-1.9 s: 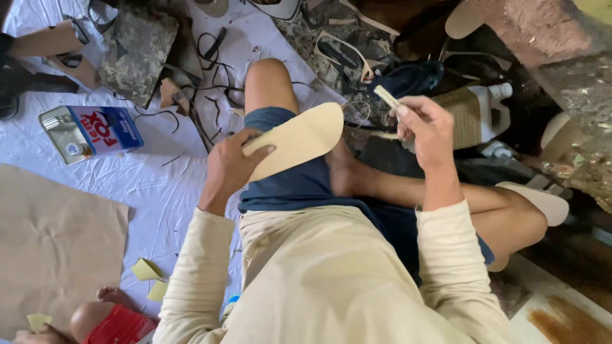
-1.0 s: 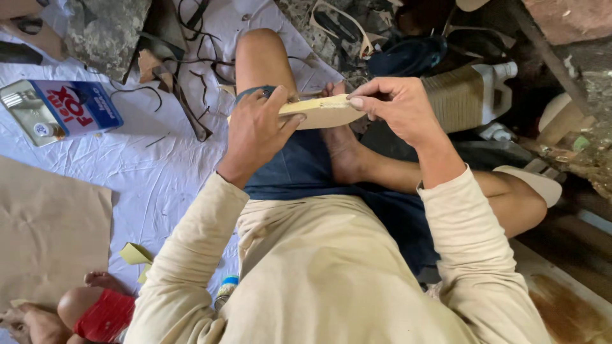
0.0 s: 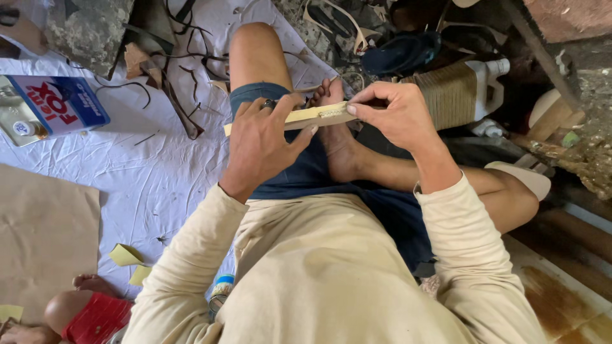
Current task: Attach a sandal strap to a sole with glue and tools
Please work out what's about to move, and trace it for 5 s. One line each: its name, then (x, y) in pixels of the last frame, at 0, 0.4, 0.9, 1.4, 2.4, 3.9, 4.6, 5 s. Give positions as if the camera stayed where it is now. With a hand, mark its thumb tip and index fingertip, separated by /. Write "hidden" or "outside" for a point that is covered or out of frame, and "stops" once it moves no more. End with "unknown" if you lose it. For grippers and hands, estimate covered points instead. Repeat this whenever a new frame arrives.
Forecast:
beige sandal sole with yellow edge: (298, 118) (304, 121) (308, 126) (309, 126) (307, 125) (340, 125) stops
braided cream rope strap: (335, 113) (338, 120) (348, 131) (346, 128) (350, 125) (365, 137) (367, 136) (363, 133)
left hand: (315, 129)/(300, 102) (323, 124)/(312, 112) (326, 132)/(316, 120) (325, 132)/(316, 120) (321, 127)/(313, 121) (351, 141)/(348, 118) (349, 143)/(342, 118) (347, 141)/(341, 117)
right hand: (349, 112)/(350, 104) (349, 118)/(350, 113) (362, 133)/(367, 128) (363, 125)/(369, 120) (340, 130)/(375, 120) (375, 136)/(380, 125) (381, 133)/(390, 142) (379, 130)/(384, 137)

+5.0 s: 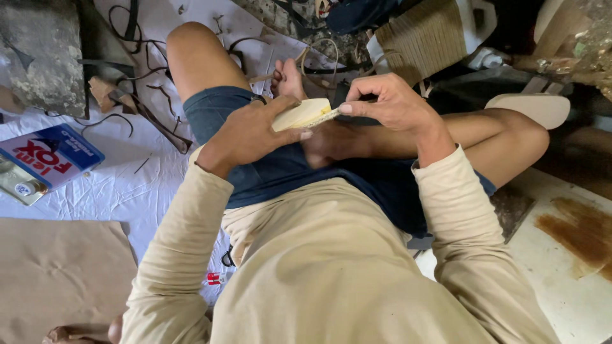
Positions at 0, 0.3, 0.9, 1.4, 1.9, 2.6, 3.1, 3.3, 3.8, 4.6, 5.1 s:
beige sandal sole with yellow edge: (296, 117) (297, 117) (299, 103) (299, 134) (304, 145) (302, 148) (316, 128) (308, 130) (290, 62) (284, 103) (286, 112)
braided cream rope strap: (327, 117) (325, 117) (321, 93) (320, 48) (333, 65) (328, 75) (326, 46) (319, 52) (352, 67) (375, 107) (352, 107)
left hand: (310, 131)/(302, 104) (309, 132)/(302, 104) (305, 113)/(313, 77) (310, 103)/(306, 37) (313, 112)/(312, 63) (305, 109)/(301, 70) (312, 86)/(296, 22) (310, 87)/(299, 29) (298, 83)/(316, 44) (303, 134)/(290, 140) (301, 150)/(286, 155)
right hand: (342, 109)/(351, 114) (338, 107)/(346, 111) (331, 80)/(342, 93) (328, 36)/(351, 59) (351, 64)/(339, 57) (341, 76)/(332, 69) (343, 45)/(333, 32) (338, 50)/(328, 38) (380, 37)/(360, 23) (360, 122)/(362, 110) (339, 112)/(351, 109)

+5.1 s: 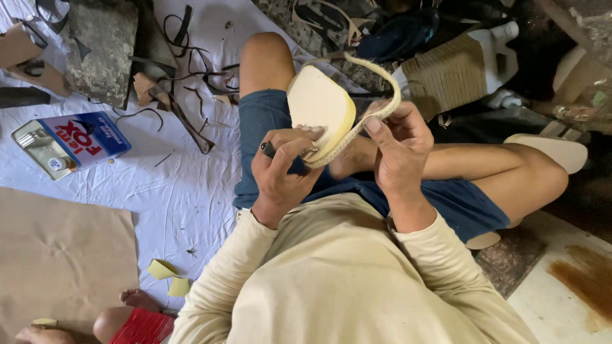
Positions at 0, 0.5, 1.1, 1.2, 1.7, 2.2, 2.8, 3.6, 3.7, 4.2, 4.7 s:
beige sandal sole with yellow edge: (320, 110) (321, 112) (321, 114) (320, 115) (311, 119) (306, 122) (302, 120) (293, 130) (295, 132) (300, 130) (300, 132)
braided cream rope strap: (381, 114) (376, 112) (372, 110) (372, 111) (354, 114) (355, 122) (339, 121) (334, 150) (334, 151) (326, 143) (318, 141)
left hand: (328, 147)/(315, 149) (327, 150)/(316, 150) (323, 151)/(313, 152) (323, 151)/(313, 153) (312, 150)/(304, 143) (309, 150)/(308, 145) (303, 155)/(302, 150) (283, 184)/(282, 159) (285, 188)/(283, 163) (287, 189)/(286, 165) (295, 189)/(282, 165)
right hand: (366, 119)/(378, 118) (362, 118)/(373, 117) (357, 117)/(366, 115) (355, 117)/(364, 115) (343, 120)/(350, 117) (341, 126)/(352, 122) (327, 129)/(336, 127) (319, 157)/(328, 145) (320, 161)/(331, 151) (316, 153)/(325, 149) (310, 156)/(317, 152)

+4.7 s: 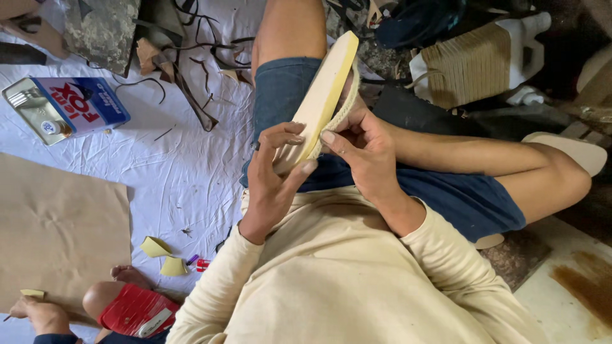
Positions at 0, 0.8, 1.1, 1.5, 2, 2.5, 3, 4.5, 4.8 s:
beige sandal sole with yellow edge: (323, 103) (323, 101) (318, 102) (329, 104) (332, 104) (334, 106) (339, 102) (352, 110) (352, 112)
braided cream rope strap: (339, 116) (335, 103) (332, 100) (352, 116) (355, 106) (349, 105) (352, 100) (400, 79) (401, 78)
left hand: (312, 166)/(299, 139) (316, 147)/(308, 104) (306, 153)/(303, 113) (313, 145)/(310, 109) (315, 149)/(314, 111) (316, 152)/(315, 114) (334, 140)/(330, 98) (356, 141)/(353, 91) (353, 140)/(351, 93)
right hand: (328, 133)/(336, 130) (332, 122)/(322, 128) (337, 98)/(334, 101) (349, 123)/(360, 113) (341, 115)/(354, 109) (338, 113)/(352, 107) (339, 110)/(351, 106) (386, 85)/(397, 81) (386, 83)/(397, 83)

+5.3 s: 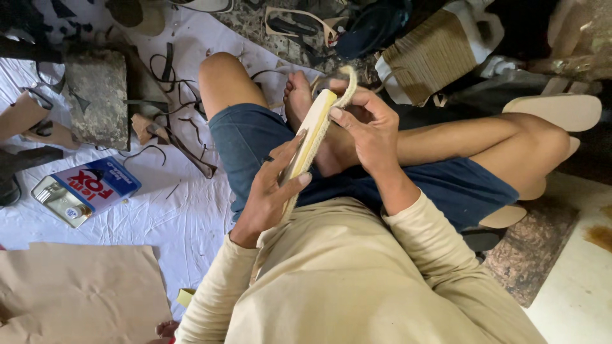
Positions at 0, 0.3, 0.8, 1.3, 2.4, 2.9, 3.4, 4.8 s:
beige sandal sole with yellow edge: (305, 151) (307, 149) (318, 129) (336, 117) (349, 105) (347, 113) (351, 123) (328, 127)
braided cream rope strap: (343, 100) (347, 98) (392, 68) (401, 45) (400, 73) (395, 86) (390, 90) (350, 118)
left hand: (311, 173)/(300, 129) (322, 157)/(302, 106) (341, 130)/(331, 73) (352, 134)/(347, 74) (376, 148)/(371, 55) (365, 152)/(368, 72) (362, 152)/(377, 82) (319, 172)/(330, 150)
right hand: (327, 109)/(334, 101) (330, 110)/(337, 102) (375, 76)/(385, 64) (385, 55)/(390, 50) (382, 94)/(389, 85) (381, 101)/(388, 94) (374, 108)/(386, 96) (338, 130)/(343, 127)

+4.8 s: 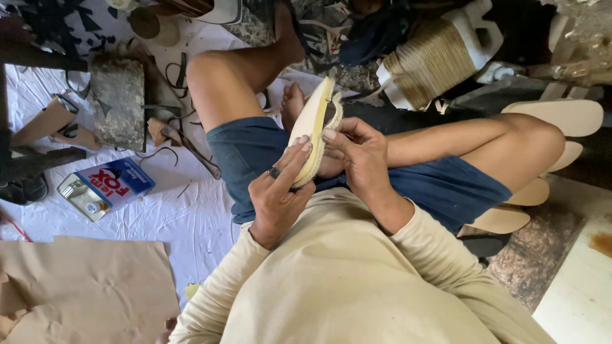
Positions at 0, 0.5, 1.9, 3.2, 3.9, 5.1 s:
beige sandal sole with yellow edge: (312, 129) (308, 133) (305, 132) (321, 117) (322, 119) (280, 125)
braided cream rope strap: (334, 121) (329, 129) (318, 146) (325, 143) (321, 141) (319, 84)
left hand: (305, 170)/(312, 149) (304, 178)/(310, 159) (301, 186)/(294, 169) (305, 173)/(300, 154) (305, 174)/(299, 156) (240, 83)/(252, 77)
right hand: (325, 133)/(330, 130) (322, 141)/(330, 139) (310, 157)/(318, 154) (319, 153)/(325, 147) (315, 152)/(325, 145) (355, 86)/(356, 72)

